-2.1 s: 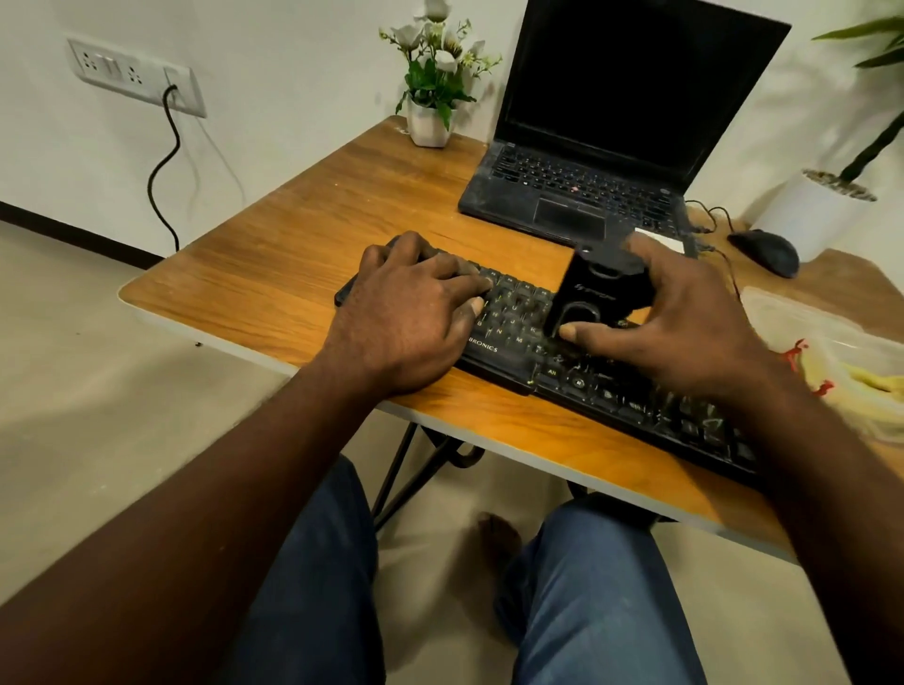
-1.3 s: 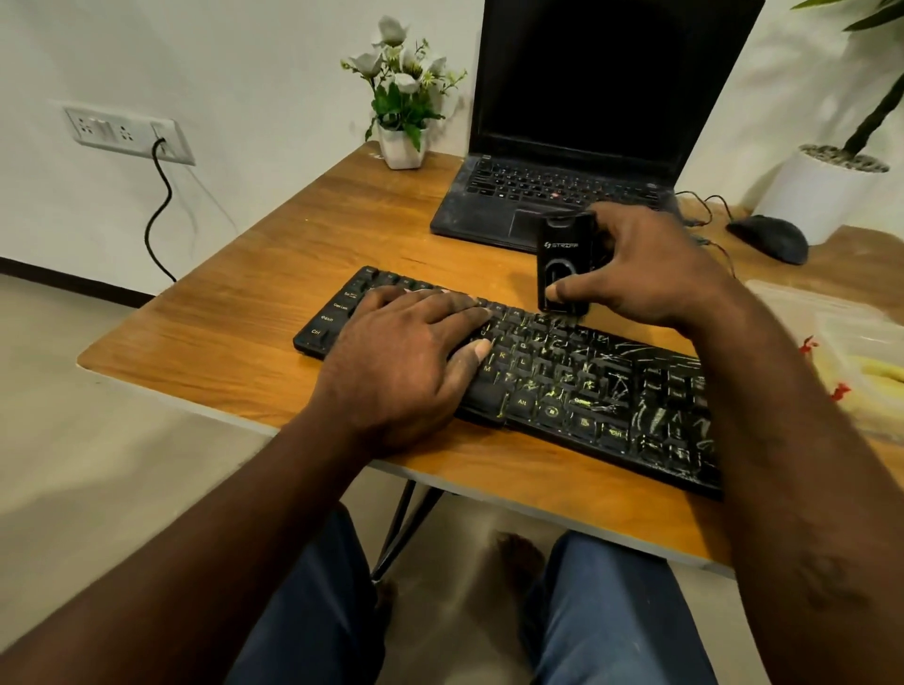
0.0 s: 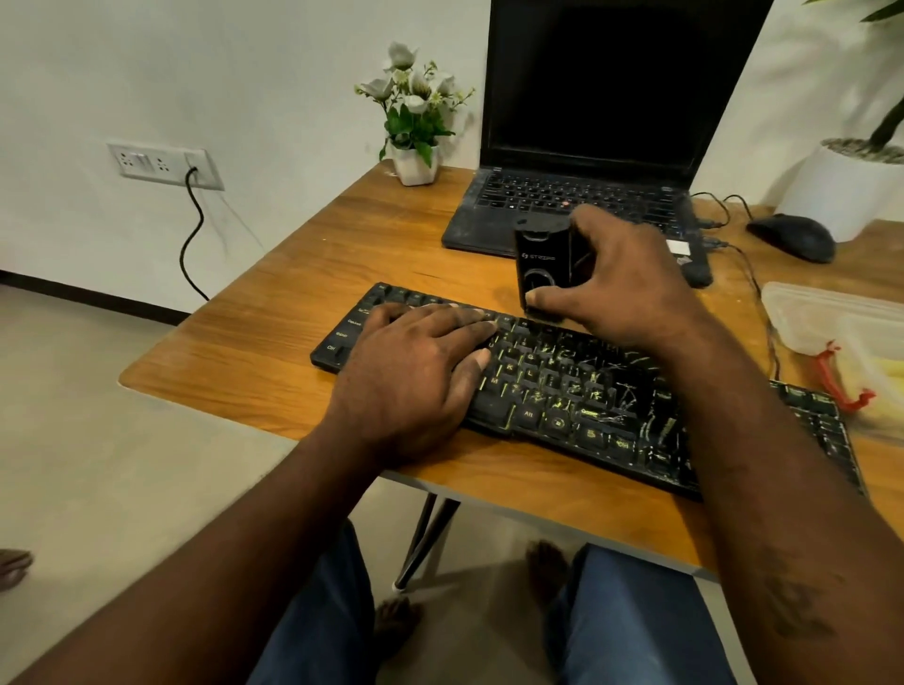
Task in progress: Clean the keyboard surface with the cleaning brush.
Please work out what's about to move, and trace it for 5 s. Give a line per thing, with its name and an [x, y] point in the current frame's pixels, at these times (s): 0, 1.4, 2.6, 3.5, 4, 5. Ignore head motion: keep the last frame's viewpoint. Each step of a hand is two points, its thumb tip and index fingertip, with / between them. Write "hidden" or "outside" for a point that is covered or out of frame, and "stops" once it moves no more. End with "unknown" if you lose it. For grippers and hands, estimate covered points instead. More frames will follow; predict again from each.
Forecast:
right hand: [528, 296]/[549, 238] [533, 331]/[540, 268] [532, 335]/[548, 271] [530, 325]/[553, 265] [542, 317]/[550, 261] [563, 302]/[575, 246]

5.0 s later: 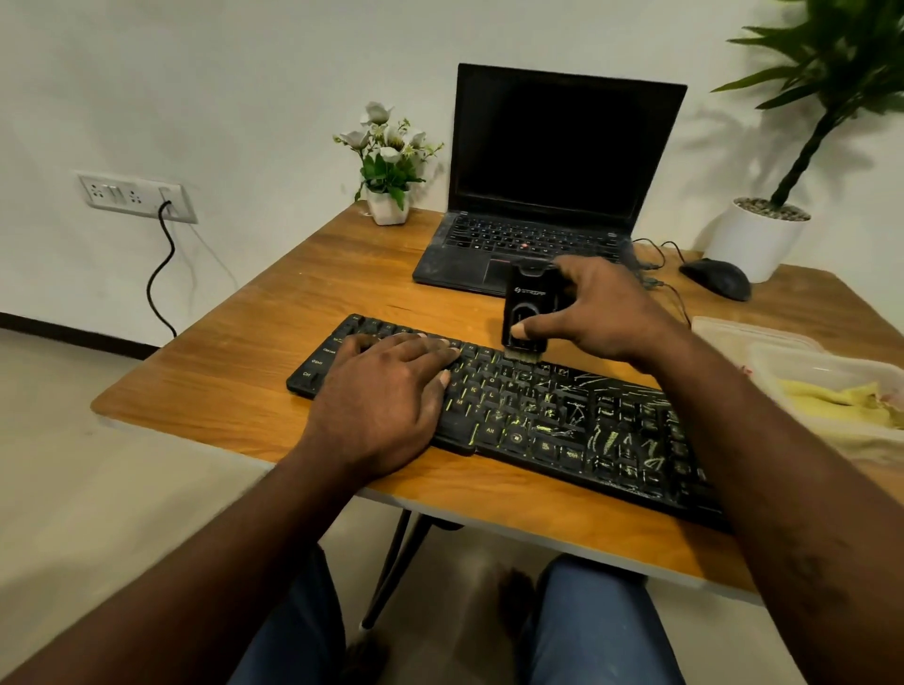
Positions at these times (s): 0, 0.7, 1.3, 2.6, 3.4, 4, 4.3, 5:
black external keyboard: [520, 412] [517, 386] [518, 377] stops
left hand: [442, 368]/[451, 347] [440, 355]/[437, 337] [478, 359]/[473, 337] [474, 357]/[465, 336] [473, 359]/[464, 342] [481, 359]/[474, 338] [504, 365]/[499, 344] [503, 365]/[498, 345]
right hand: [522, 331]/[532, 283] [527, 314]/[542, 267] [544, 310]/[558, 267] [504, 317]/[520, 273] [507, 343]/[519, 297] [556, 339]/[567, 293] [543, 334]/[552, 286] [556, 334]/[563, 284]

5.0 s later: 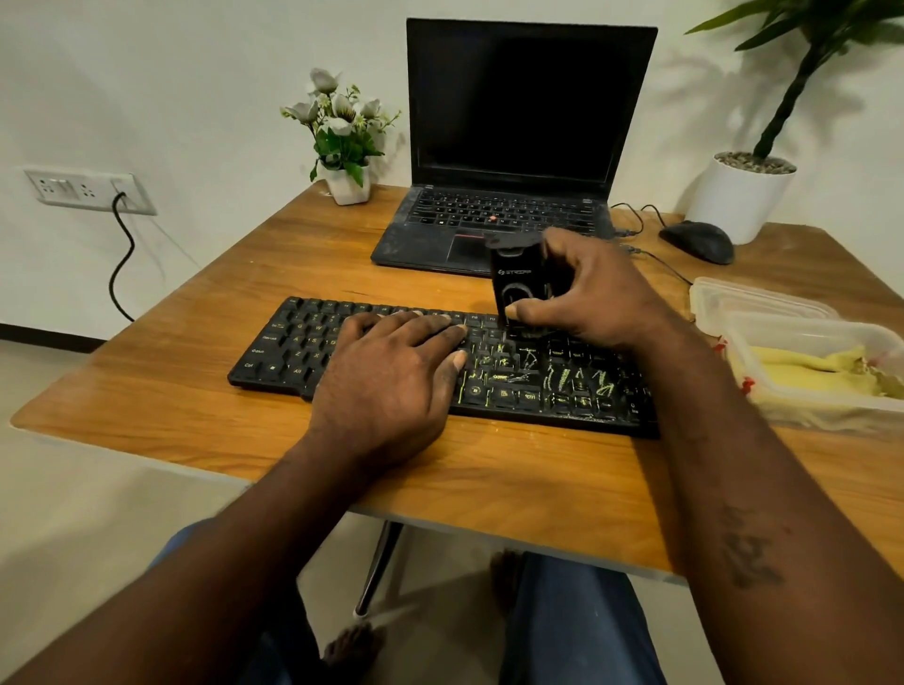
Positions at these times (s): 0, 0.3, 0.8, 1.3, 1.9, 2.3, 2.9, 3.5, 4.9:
black external keyboard: [477, 364] [476, 364] [475, 365] [475, 365] [474, 364] [478, 367] [476, 366] [463, 368] [479, 345]
left hand: [455, 351]/[455, 329] [454, 352]/[454, 328] [453, 352]/[454, 327] [452, 354]/[453, 331] [451, 354]/[454, 329] [454, 356]/[451, 332] [422, 387]/[394, 321] [427, 412]/[391, 307] [452, 375]/[426, 297]
right hand: [514, 314]/[521, 259] [499, 323]/[501, 286] [499, 312]/[506, 270] [490, 309]/[496, 261] [536, 323]/[530, 259] [496, 327]/[493, 270] [446, 319]/[453, 274] [414, 321]/[414, 271] [452, 321]/[463, 266]

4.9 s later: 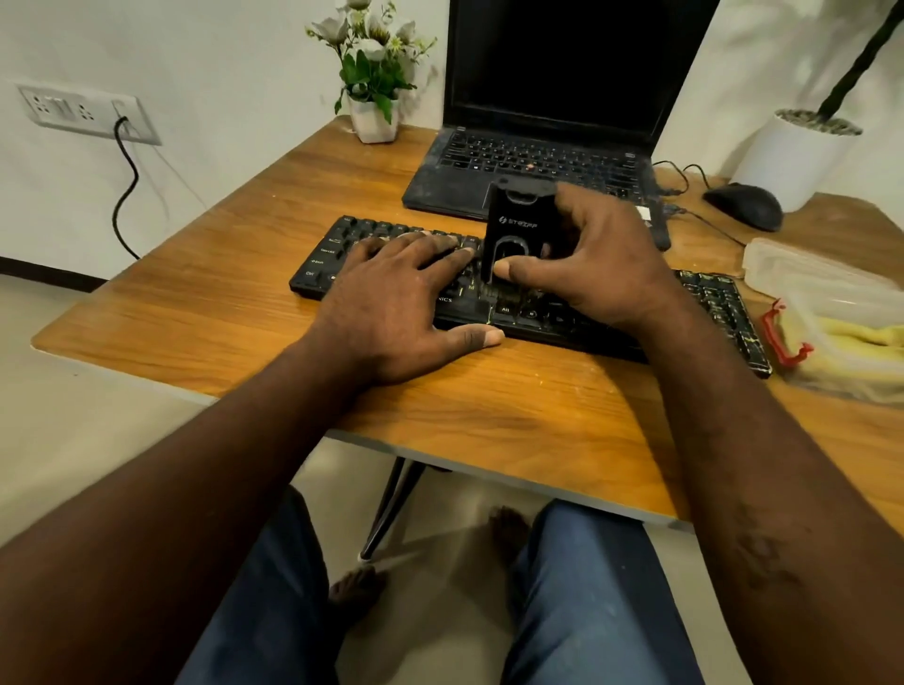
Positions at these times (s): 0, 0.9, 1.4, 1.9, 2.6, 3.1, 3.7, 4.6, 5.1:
left hand: [498, 322]/[469, 241] [500, 321]/[466, 240] [499, 322]/[468, 240] [499, 324]/[472, 238] [538, 336]/[506, 253] [538, 334]/[508, 249] [540, 335]/[507, 251] [570, 333]/[510, 254] [571, 333]/[517, 244]
right hand: [503, 264]/[516, 206] [488, 268]/[503, 215] [489, 273]/[501, 218] [578, 279]/[584, 205] [541, 279]/[540, 213] [572, 275]/[577, 210] [566, 264]/[581, 200] [568, 240]/[583, 182] [552, 242]/[571, 186]

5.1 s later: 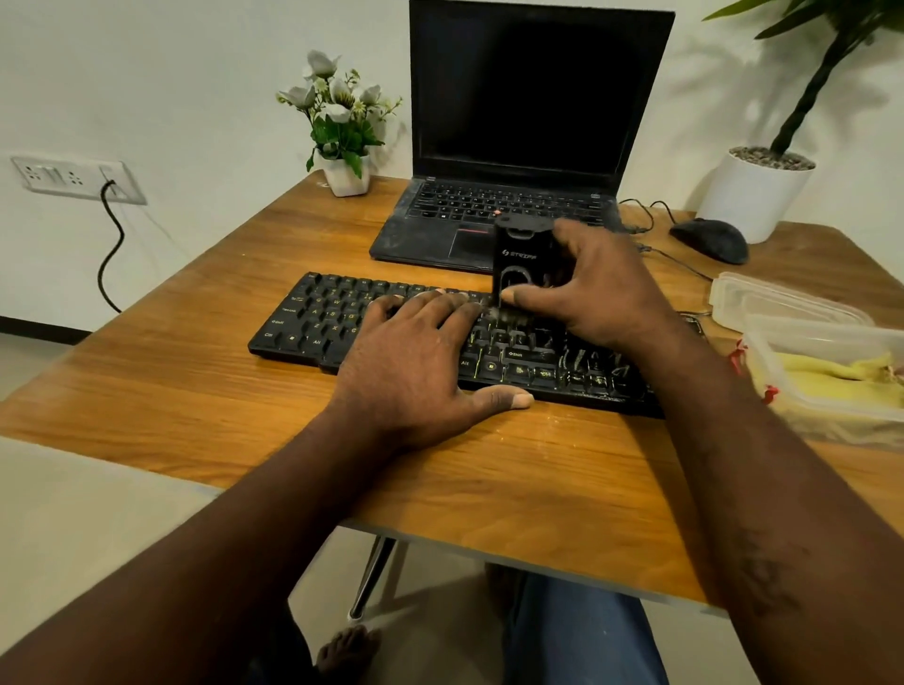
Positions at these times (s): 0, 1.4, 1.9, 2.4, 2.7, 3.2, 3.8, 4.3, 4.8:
right hand: [510, 294]/[525, 238] [566, 277]/[589, 220] [514, 266]/[536, 213] [541, 278]/[555, 222] [547, 300]/[551, 242] [539, 296]/[549, 242] [518, 309]/[526, 258] [514, 315]/[529, 268] [509, 317]/[518, 265]

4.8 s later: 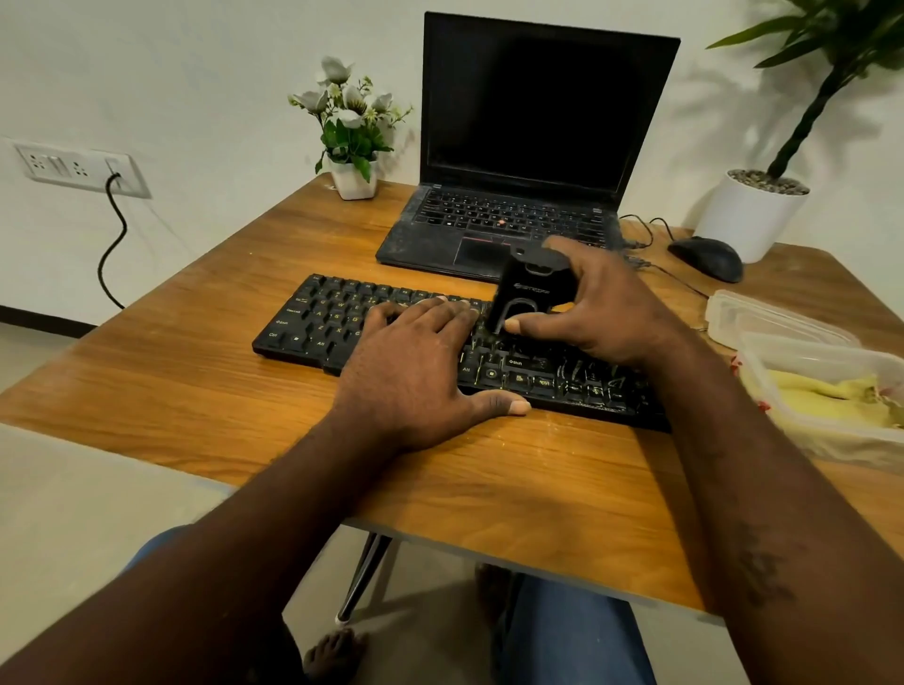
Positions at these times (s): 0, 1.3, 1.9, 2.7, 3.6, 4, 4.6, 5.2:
left hand: [529, 393]/[474, 300] [530, 399]/[466, 267] [528, 397]/[468, 269] [529, 394]/[470, 298] [529, 396]/[470, 289] [528, 396]/[469, 298] [529, 394]/[471, 280] [529, 397]/[470, 286]
right hand: [513, 325]/[523, 275] [493, 319]/[498, 256] [512, 327]/[505, 266] [500, 335]/[491, 298] [501, 329]/[498, 298] [507, 337]/[501, 305] [508, 351]/[490, 290] [508, 347]/[492, 297]

